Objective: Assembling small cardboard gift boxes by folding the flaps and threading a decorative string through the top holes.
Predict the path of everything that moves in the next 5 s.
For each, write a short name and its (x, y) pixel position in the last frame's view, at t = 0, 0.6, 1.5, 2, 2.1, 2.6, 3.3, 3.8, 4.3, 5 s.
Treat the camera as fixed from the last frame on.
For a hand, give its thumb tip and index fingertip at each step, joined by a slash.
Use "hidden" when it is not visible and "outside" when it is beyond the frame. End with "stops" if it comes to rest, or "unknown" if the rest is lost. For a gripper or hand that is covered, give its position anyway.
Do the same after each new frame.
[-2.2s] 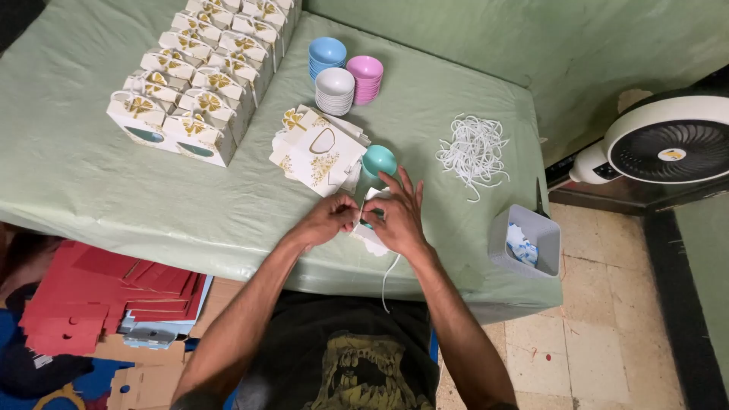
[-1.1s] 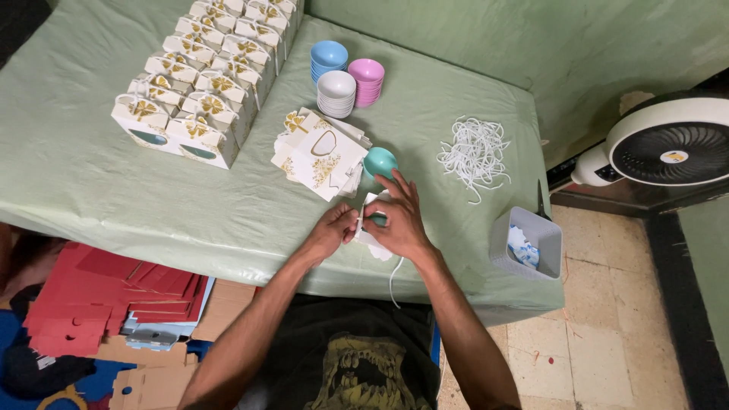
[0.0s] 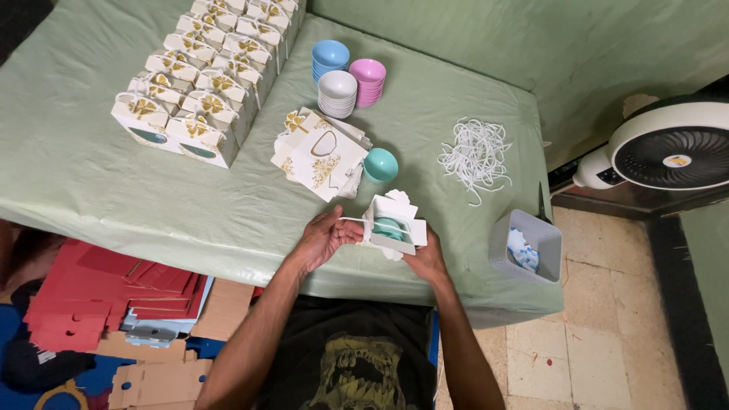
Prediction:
white string: (374, 223) (367, 218) (379, 216) (382, 217) (397, 262) stops
left hand: (338, 205)/(356, 227) (319, 203)/(319, 225) (317, 204)/(315, 227) (323, 209)/(324, 199) (336, 222)/(320, 205) (383, 236)/(380, 202) (395, 260)/(385, 215) (367, 225)/(382, 215) (365, 227)/(373, 217) (389, 244)/(387, 211)
right hand: (390, 251)/(404, 224) (390, 252)/(402, 230) (425, 249)/(429, 246) (446, 244)/(453, 228) (449, 244)/(454, 232) (406, 242)/(422, 216) (405, 253)/(404, 221) (397, 250)/(399, 235) (405, 242)/(395, 235) (412, 227)/(422, 208)

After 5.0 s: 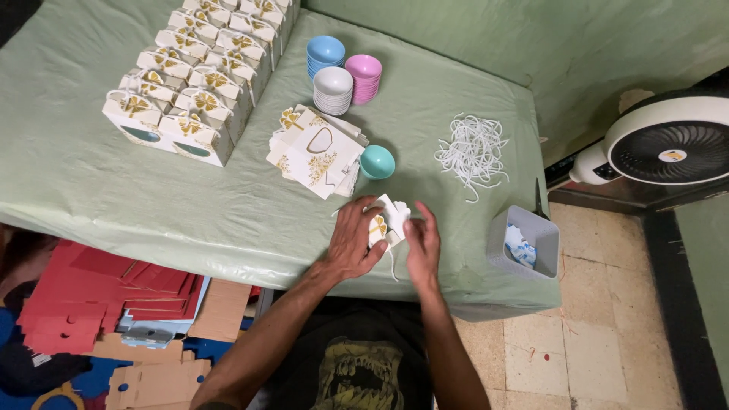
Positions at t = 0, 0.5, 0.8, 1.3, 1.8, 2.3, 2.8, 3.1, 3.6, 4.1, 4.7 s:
left hand: (386, 242)/(384, 209) (387, 234)/(378, 205) (390, 236)/(377, 208) (391, 234)/(376, 214) (378, 212)/(372, 212) (376, 210)/(370, 213) (377, 210)/(372, 212) (377, 212)/(370, 214) (371, 216)/(372, 211) stops
right hand: (409, 225)/(419, 205) (396, 220)/(394, 212) (399, 226)/(394, 213) (402, 222)/(396, 212) (406, 221)/(397, 220) (402, 222)/(397, 232) (401, 225)/(393, 226) (399, 226)/(387, 228) (392, 228)/(384, 226) stops

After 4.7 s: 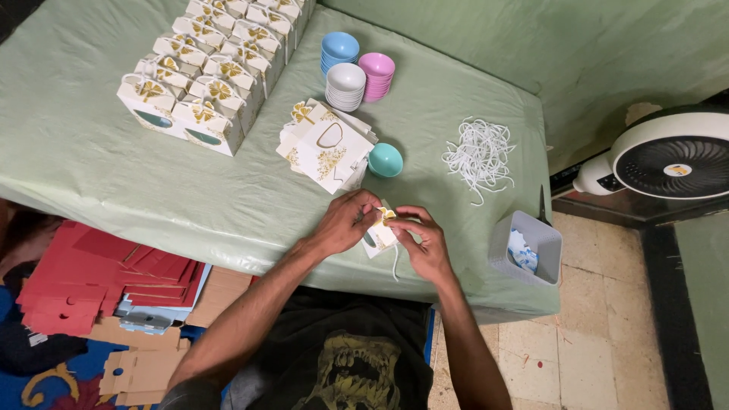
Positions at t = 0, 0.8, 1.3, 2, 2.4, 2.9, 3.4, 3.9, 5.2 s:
white string: (395, 262) (395, 262) (395, 262) (395, 262) (395, 262) (395, 262) (378, 239) (362, 217) (347, 217)
left hand: (376, 212)/(377, 206) (378, 213)/(379, 208) (375, 220)/(378, 203) (382, 221)/(376, 217) (372, 219)/(370, 220) (368, 214)/(366, 207) (370, 223)/(366, 208) (348, 216)/(348, 217) (329, 228)/(330, 211)
right hand: (396, 228)/(388, 223) (392, 235)/(389, 228) (391, 237)/(385, 220) (386, 212)/(386, 213) (384, 216)/(386, 218) (381, 223)/(388, 212) (379, 228)/(379, 211) (387, 258)/(414, 212) (384, 255)/(396, 226)

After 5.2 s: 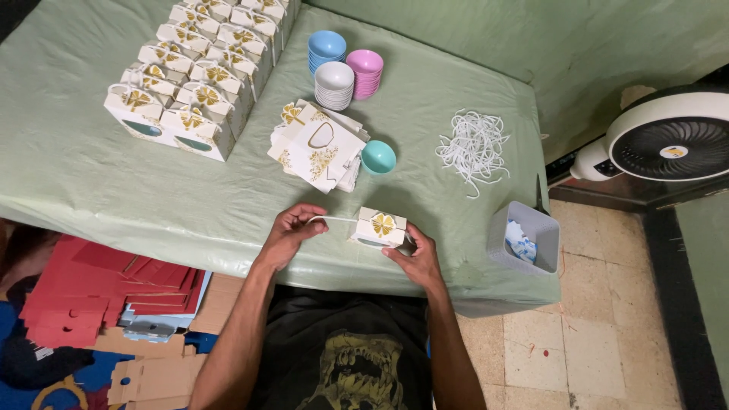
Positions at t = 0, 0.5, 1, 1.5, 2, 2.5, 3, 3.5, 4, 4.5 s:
white string: (336, 218) (342, 214) (337, 221) (370, 221) (370, 210) (409, 241) (408, 225) (384, 208) (385, 213) (388, 215)
left hand: (324, 228)/(324, 211) (324, 222)/(328, 214) (328, 227)/(329, 214) (382, 222)/(384, 218) (367, 210)/(372, 214) (379, 219)/(380, 217) stops
right hand: (382, 252)/(392, 223) (384, 250)/(391, 223) (383, 251)/(393, 224) (384, 251)/(392, 225) (382, 251)/(391, 226) (416, 252)/(417, 231) (405, 229)/(406, 218) (385, 214)/(389, 205) (382, 222)/(383, 209) (390, 214)/(384, 211)

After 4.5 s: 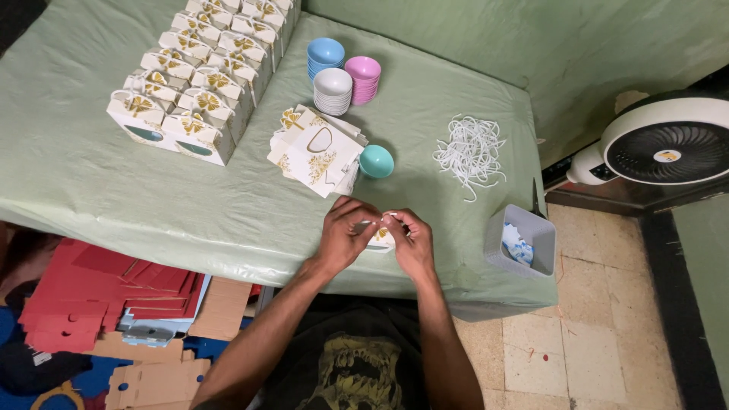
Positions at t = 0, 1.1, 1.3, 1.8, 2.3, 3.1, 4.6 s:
left hand: (380, 220)/(379, 223) (379, 216)/(376, 202) (378, 215)/(374, 199) (371, 215)/(366, 206) (379, 222)/(373, 215) (373, 207)/(371, 206) (380, 208)/(384, 193)
right hand: (387, 217)/(382, 214) (375, 225)/(378, 217) (378, 221)/(378, 215) (392, 219)/(388, 217) (390, 219)/(392, 217) (395, 219)/(395, 219) (385, 208)/(386, 201)

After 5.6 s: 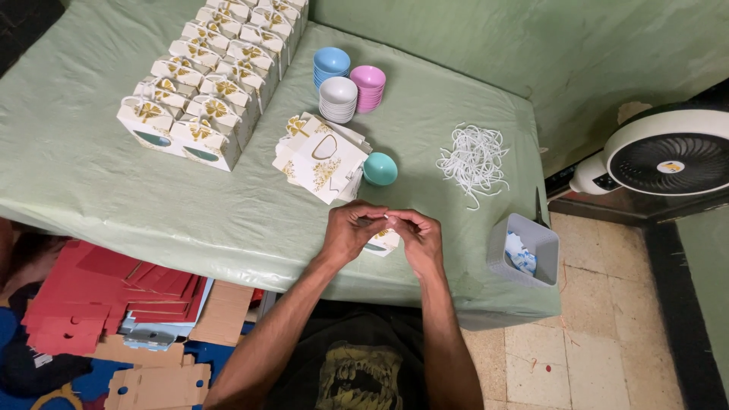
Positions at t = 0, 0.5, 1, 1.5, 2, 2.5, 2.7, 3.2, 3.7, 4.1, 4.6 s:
left hand: (393, 224)/(389, 209) (387, 219)/(388, 213) (384, 216)/(384, 215) (384, 214)/(383, 215) (385, 217)/(386, 216) (384, 220)/(384, 217) (383, 220)/(383, 218) (384, 220)/(382, 217) (381, 219)/(380, 218) (383, 218)/(383, 219) (378, 212)/(378, 215)
right hand: (390, 219)/(387, 210) (391, 217)/(389, 210) (395, 212)/(392, 206) (384, 222)/(389, 212) (390, 220)/(387, 219) (388, 225)/(389, 226) (376, 233)/(386, 230) (378, 231)/(389, 226) (383, 227)/(387, 221) (384, 220)/(386, 217) (391, 218)/(392, 219)

